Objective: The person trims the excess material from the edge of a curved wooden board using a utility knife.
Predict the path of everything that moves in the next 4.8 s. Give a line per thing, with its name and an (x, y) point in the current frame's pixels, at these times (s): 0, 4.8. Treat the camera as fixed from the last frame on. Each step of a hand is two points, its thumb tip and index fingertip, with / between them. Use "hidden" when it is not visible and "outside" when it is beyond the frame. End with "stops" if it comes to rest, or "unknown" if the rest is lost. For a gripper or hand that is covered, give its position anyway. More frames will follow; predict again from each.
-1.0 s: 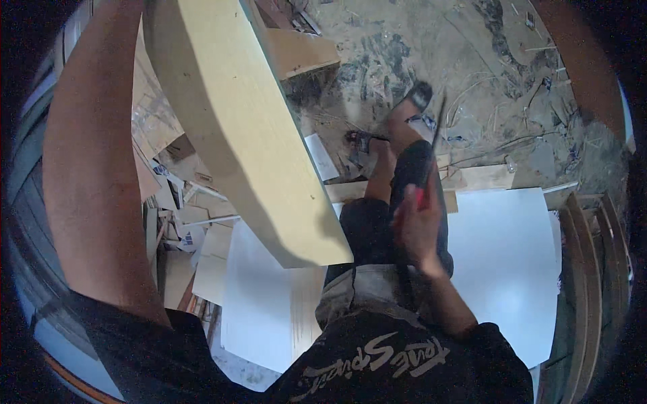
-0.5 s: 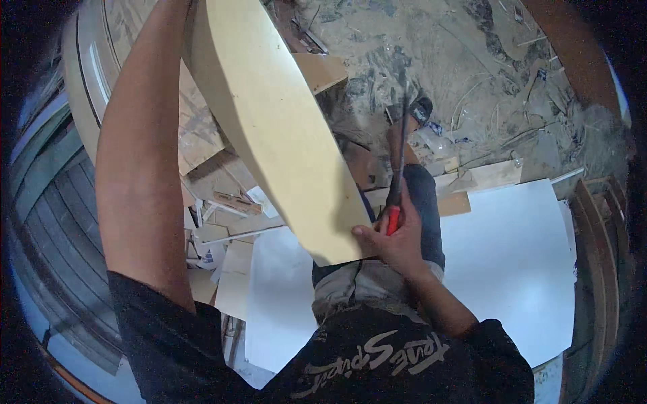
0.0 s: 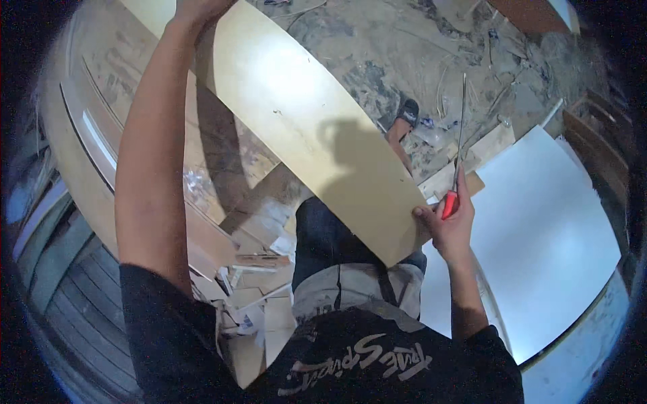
long pale yellow wooden board: (288, 101) (271, 141)
red-handled metal file: (456, 172) (447, 294)
right hand: (418, 209)/(459, 165) (446, 287)/(444, 287)

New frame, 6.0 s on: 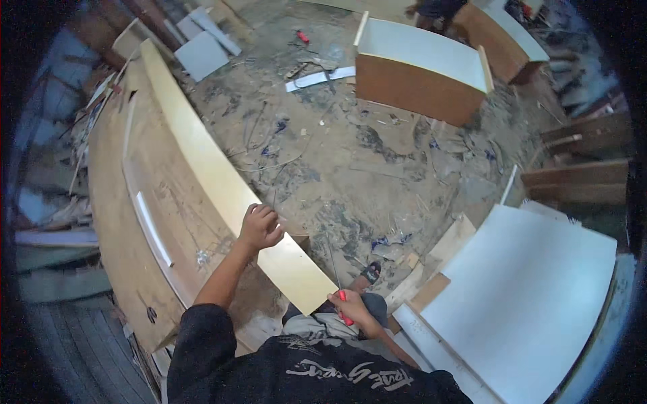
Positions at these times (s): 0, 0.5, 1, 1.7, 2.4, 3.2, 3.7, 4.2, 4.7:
long pale yellow wooden board: (217, 177) (215, 176) (215, 173) (200, 176) (195, 142) (184, 129) (176, 105) (172, 91) (175, 93)
red-handled metal file: (342, 297) (414, 269) (410, 230) (401, 174) (382, 152) (309, 105) (264, 66) (205, 62) (173, 67)
left hand: (282, 226)/(276, 220) (267, 210)/(242, 193) (243, 186)/(226, 189) (230, 182)/(214, 185) (224, 148)/(215, 149) (215, 144)/(191, 152) (196, 107)/(172, 112) (189, 108)/(173, 125) (165, 100)/(155, 112)
right hand: (329, 294)/(333, 303) (409, 274)/(414, 279) (442, 254)/(446, 262) (396, 176)/(400, 182) (371, 140)/(375, 147) (306, 109)/(310, 111) (258, 67)/(262, 70) (199, 67)/(203, 68) (168, 77)/(173, 73)

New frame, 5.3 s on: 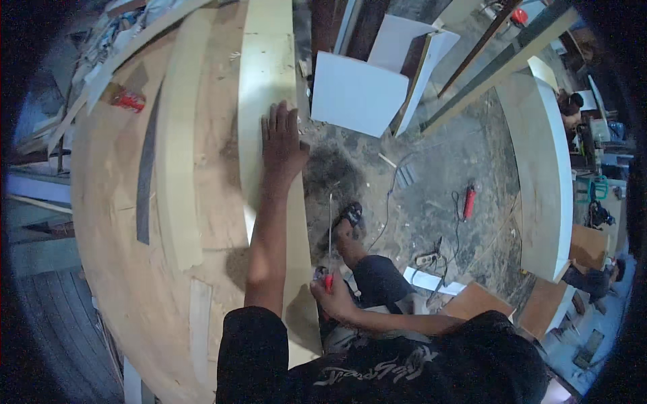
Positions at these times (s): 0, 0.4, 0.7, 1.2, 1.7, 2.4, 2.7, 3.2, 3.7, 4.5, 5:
long pale yellow wooden board: (278, 192) (267, 177) (266, 166) (277, 183) (280, 212) (293, 258) (298, 272) (296, 260) (287, 257) stops
red-handled metal file: (330, 252) (336, 238) (330, 233) (339, 233) (339, 270) (325, 291) (326, 290) (322, 280) (322, 274) (321, 270) (324, 261)
left hand: (304, 138)/(295, 111) (311, 139)/(301, 118) (303, 140)/(308, 118) (317, 185)/(317, 158) (310, 177)/(291, 156) (318, 227)/(285, 185) (320, 218)/(290, 184) (309, 200)/(279, 177) (272, 192)/(248, 174) (276, 185)/(252, 175) (271, 192)/(241, 173)
right hand: (314, 281)/(324, 281) (316, 265)/(327, 261) (306, 266)/(324, 255) (313, 248)/(325, 246) (339, 279)/(333, 283) (327, 297)/(324, 285) (329, 289)/(325, 277) (323, 271)/(318, 264) (322, 269)/(323, 260) (319, 263)/(318, 258) (324, 249)/(320, 241)

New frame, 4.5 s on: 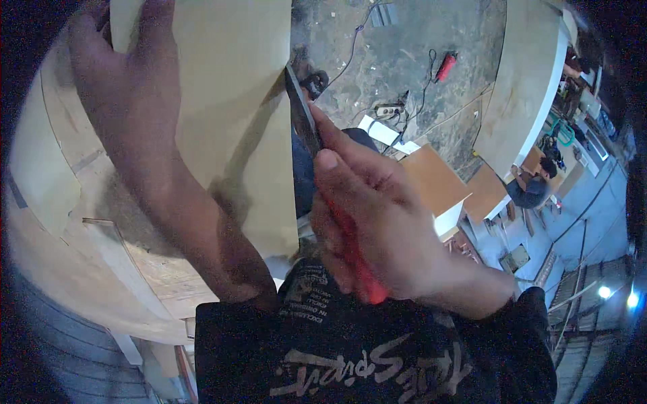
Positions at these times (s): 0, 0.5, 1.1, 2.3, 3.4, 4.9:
long pale yellow wooden board: (235, 126) (232, 131) (250, 118) (262, 129) (261, 146) (276, 156)
red-handled metal file: (319, 162) (326, 139) (332, 173) (318, 155) (320, 179) (339, 209)
right hand: (325, 152)/(301, 125) (339, 113)/(309, 88) (342, 164)/(326, 124) (310, 127)/(299, 102) (315, 161)/(304, 138) (334, 193)/(316, 167)

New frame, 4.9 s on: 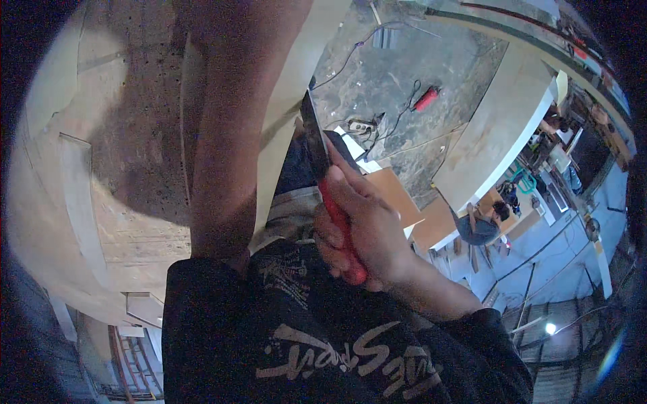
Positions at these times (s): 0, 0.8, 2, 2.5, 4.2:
long pale yellow wooden board: (285, 116) (280, 118) (272, 127) (280, 123) (265, 154)
red-handled metal file: (326, 182) (313, 179) (320, 183) (299, 185) (313, 221)
right hand: (327, 163)/(310, 141) (319, 158)/(301, 137) (328, 165)/(300, 154) (297, 150)/(277, 146) (318, 217)/(302, 190)

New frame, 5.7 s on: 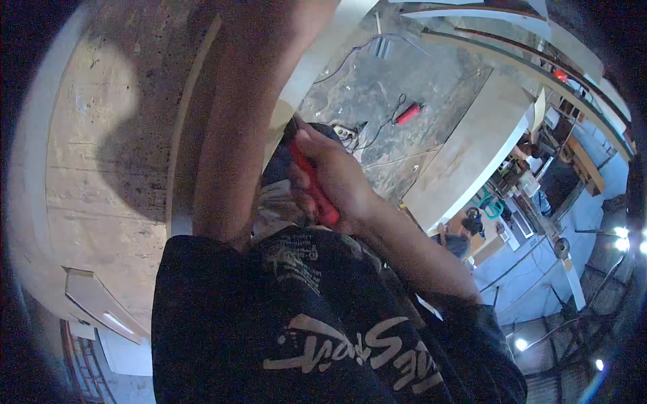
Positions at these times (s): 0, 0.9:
long pale yellow wooden board: (290, 96) (276, 111)
red-handled metal file: (299, 157) (306, 185)
right hand: (305, 138)/(290, 124) (299, 159)/(277, 161)

